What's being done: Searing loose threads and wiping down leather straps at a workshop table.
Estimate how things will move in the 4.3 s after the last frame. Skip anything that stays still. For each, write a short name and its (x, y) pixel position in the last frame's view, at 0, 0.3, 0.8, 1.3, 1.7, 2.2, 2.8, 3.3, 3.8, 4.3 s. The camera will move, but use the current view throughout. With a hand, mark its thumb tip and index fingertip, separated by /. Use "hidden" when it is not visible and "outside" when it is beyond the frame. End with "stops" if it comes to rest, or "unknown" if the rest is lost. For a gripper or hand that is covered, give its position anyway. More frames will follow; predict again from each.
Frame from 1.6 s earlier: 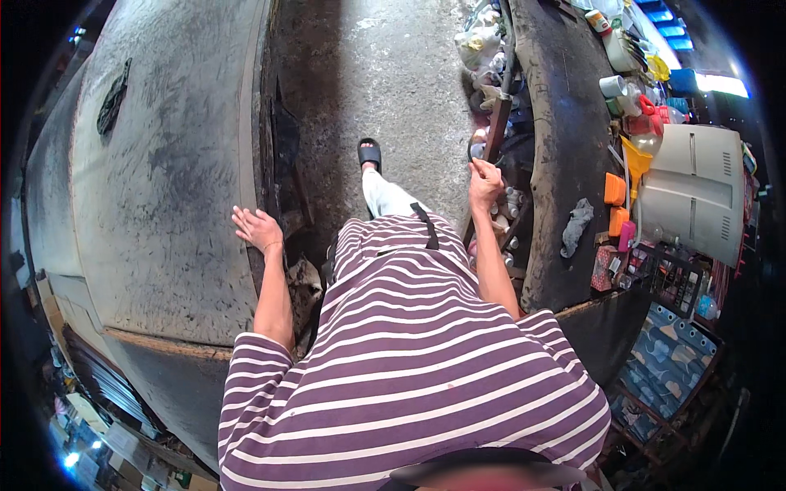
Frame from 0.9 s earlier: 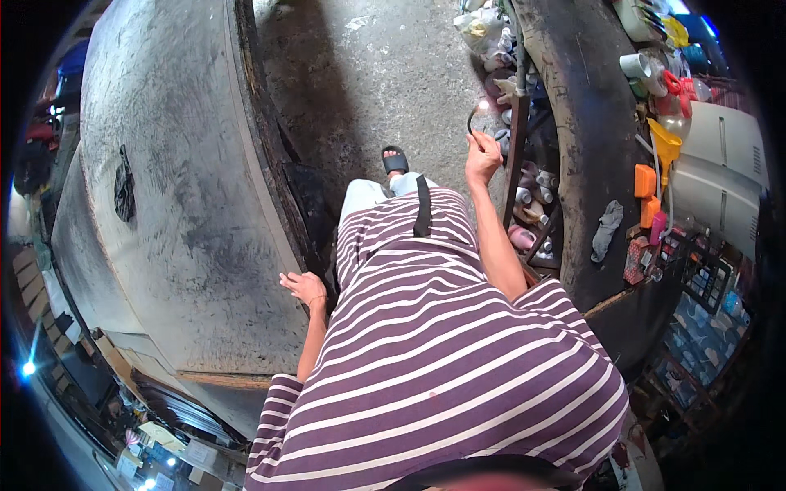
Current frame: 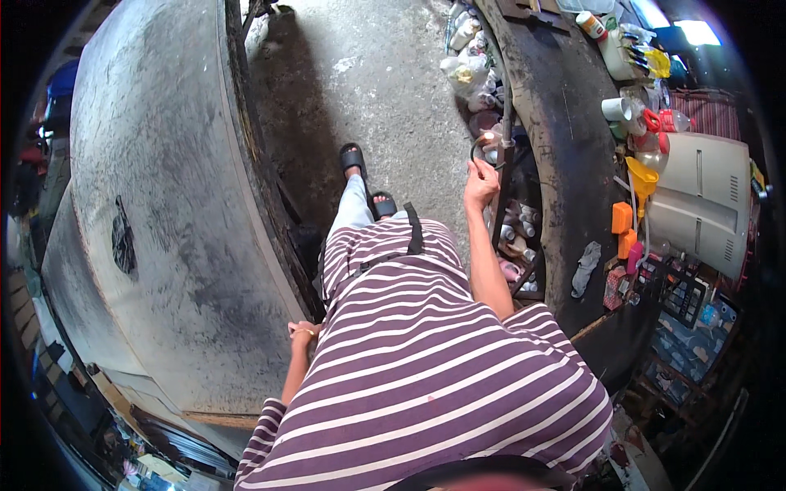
green mosquito coil piece: (473, 155) (476, 135) (468, 115) (456, 95) (456, 71) (443, 45) (438, 35) (425, 33) stops
left hand: (319, 325)/(303, 330) (275, 215)/(272, 232) (256, 89)/(253, 88) (253, 104)/(246, 97) (244, 90)/(222, 86) (258, 102)/(221, 90) unknown
right hand: (469, 163)/(475, 157) (474, 145)/(480, 141) (463, 124)/(472, 120) (456, 106)/(462, 101) (457, 82)/(462, 78) (445, 54)/(450, 48) (440, 43)/(445, 38) (429, 42)/(432, 37) stops

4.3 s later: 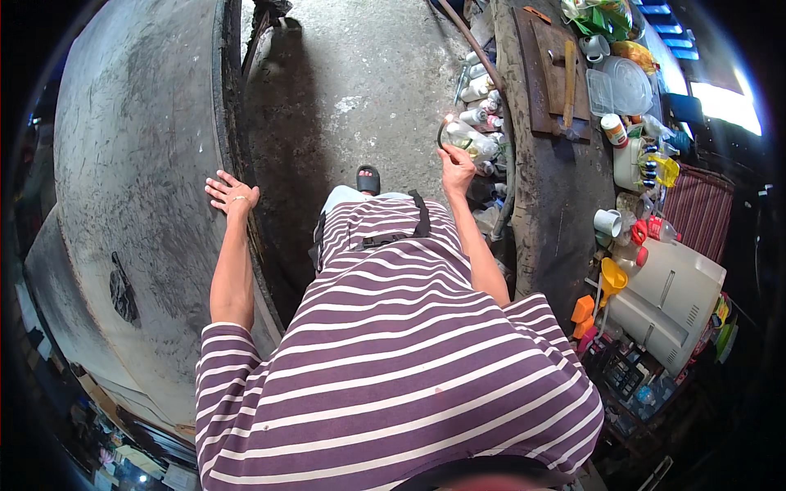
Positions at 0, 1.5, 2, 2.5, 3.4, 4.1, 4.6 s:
green mosquito coil piece: (440, 140) (464, 156) (462, 160) (461, 161) stops
right hand: (441, 151)/(446, 145) (468, 154)/(468, 150) (465, 158)/(465, 155) (463, 159)/(462, 156) (462, 154)/(460, 152) (460, 158)/(458, 157) (458, 159)/(456, 159)

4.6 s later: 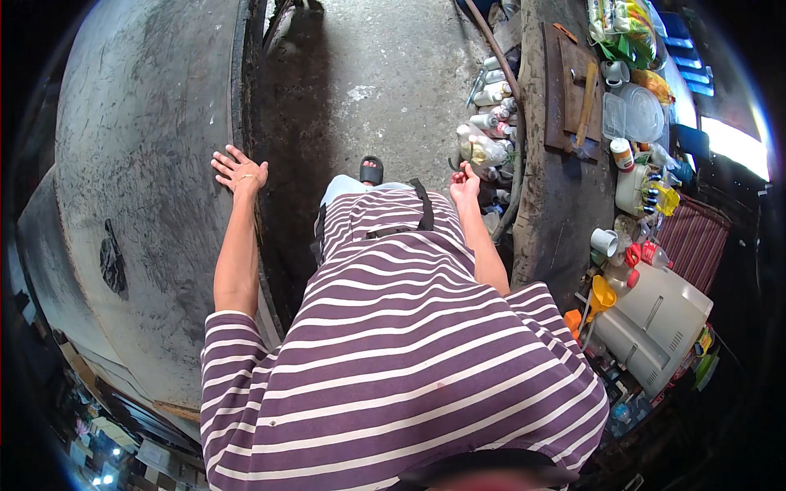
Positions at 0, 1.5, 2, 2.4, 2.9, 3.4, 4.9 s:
green mosquito coil piece: (465, 163) (455, 113) (438, 49) (428, 9) outside outside outside
left hand: (263, 164)/(225, 146) (265, 167)/(227, 148) (266, 178)/(231, 158) (267, 185)/(233, 165) (259, 193)/(232, 178) (268, 57)/(265, 57) outside
right hand: (468, 162)/(466, 162) (461, 107)/(457, 104) (441, 49)/(435, 46) (431, 9)/(422, 7) outside outside outside

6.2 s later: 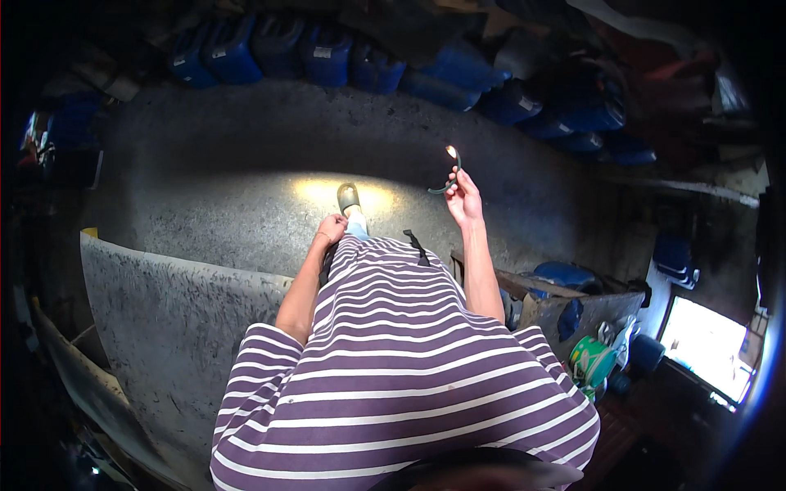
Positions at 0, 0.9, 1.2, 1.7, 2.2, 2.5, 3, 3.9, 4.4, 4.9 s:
green mosquito coil piece: (456, 178) (339, 49) (288, 32) (243, 32) (192, 49) (180, 51) (151, 66) (84, 113) (54, 154) (37, 196)
right hand: (461, 170)/(455, 165) (341, 43)/(336, 46) (293, 28)/(290, 30) (247, 29)/(245, 30) (196, 43)/(195, 44) (182, 50)/(182, 52) (151, 61)/(150, 63) (84, 109)/(83, 113) (53, 150)/(52, 154) (36, 195)/(36, 198)

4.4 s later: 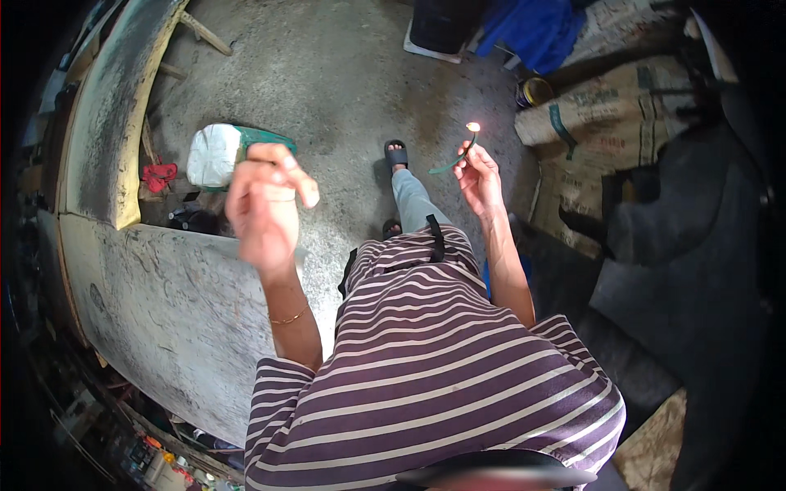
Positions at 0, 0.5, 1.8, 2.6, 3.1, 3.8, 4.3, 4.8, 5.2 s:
green mosquito coil piece: (463, 155) (382, 10) outside hidden hidden hidden hidden hidden hidden
left hand: (255, 195)/(280, 178) (308, 202)/(314, 204) (256, 35)/(255, 39) outside unknown
right hand: (473, 151)/(466, 144) (388, 4)/(381, 2) outside unknown

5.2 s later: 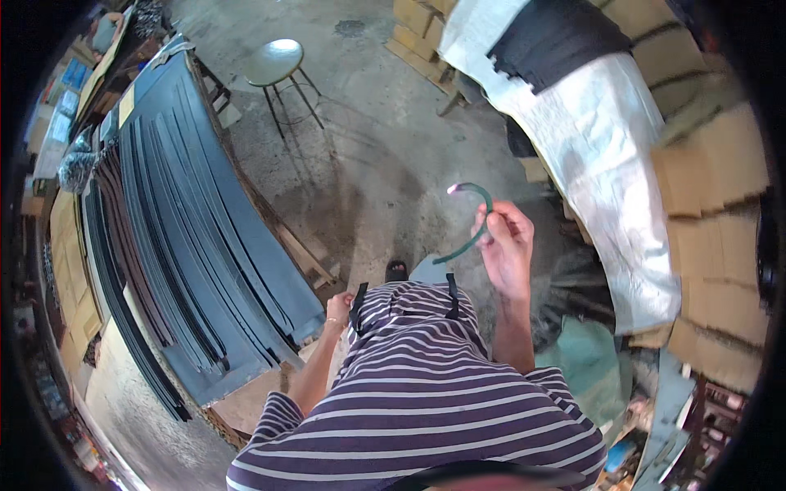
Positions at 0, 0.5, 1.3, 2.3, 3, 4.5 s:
green mosquito coil piece: (486, 216) (346, 43) (251, 31) (190, 71) (185, 64) (152, 59)
small lighter: hidden hidden hidden hidden (238, 153) (175, 93)
left hand: (349, 298)/(354, 294) (325, 243)/(323, 248) (264, 185)/(270, 189) (290, 156)/(299, 160) (238, 147)/(242, 153) (174, 90)/(171, 91)
right hand: (491, 215)/(483, 205) (358, 48)/(355, 47) (254, 32)/(255, 34) (195, 67)/(194, 66) (186, 62)/(183, 63) (169, 92)/(174, 98)

